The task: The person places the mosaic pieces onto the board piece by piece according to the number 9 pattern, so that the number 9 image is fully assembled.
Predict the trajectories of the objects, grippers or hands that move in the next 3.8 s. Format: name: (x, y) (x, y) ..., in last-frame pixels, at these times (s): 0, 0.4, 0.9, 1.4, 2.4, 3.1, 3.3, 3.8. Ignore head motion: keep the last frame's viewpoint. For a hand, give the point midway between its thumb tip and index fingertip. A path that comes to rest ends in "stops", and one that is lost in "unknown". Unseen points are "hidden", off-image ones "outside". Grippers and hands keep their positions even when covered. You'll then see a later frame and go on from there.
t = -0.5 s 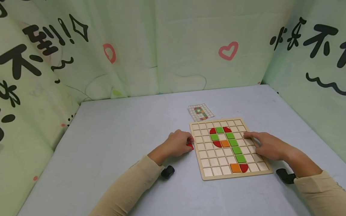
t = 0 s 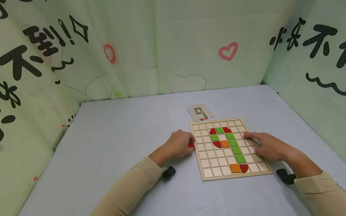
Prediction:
red quarter-circle mosaic piece: (191, 145) (199, 150) (211, 157) (215, 160) (221, 164) (223, 166) (225, 167) (227, 169)
left hand: (198, 145) (205, 149) (217, 156) (221, 159) (227, 164) (230, 166) (231, 167) (232, 168)

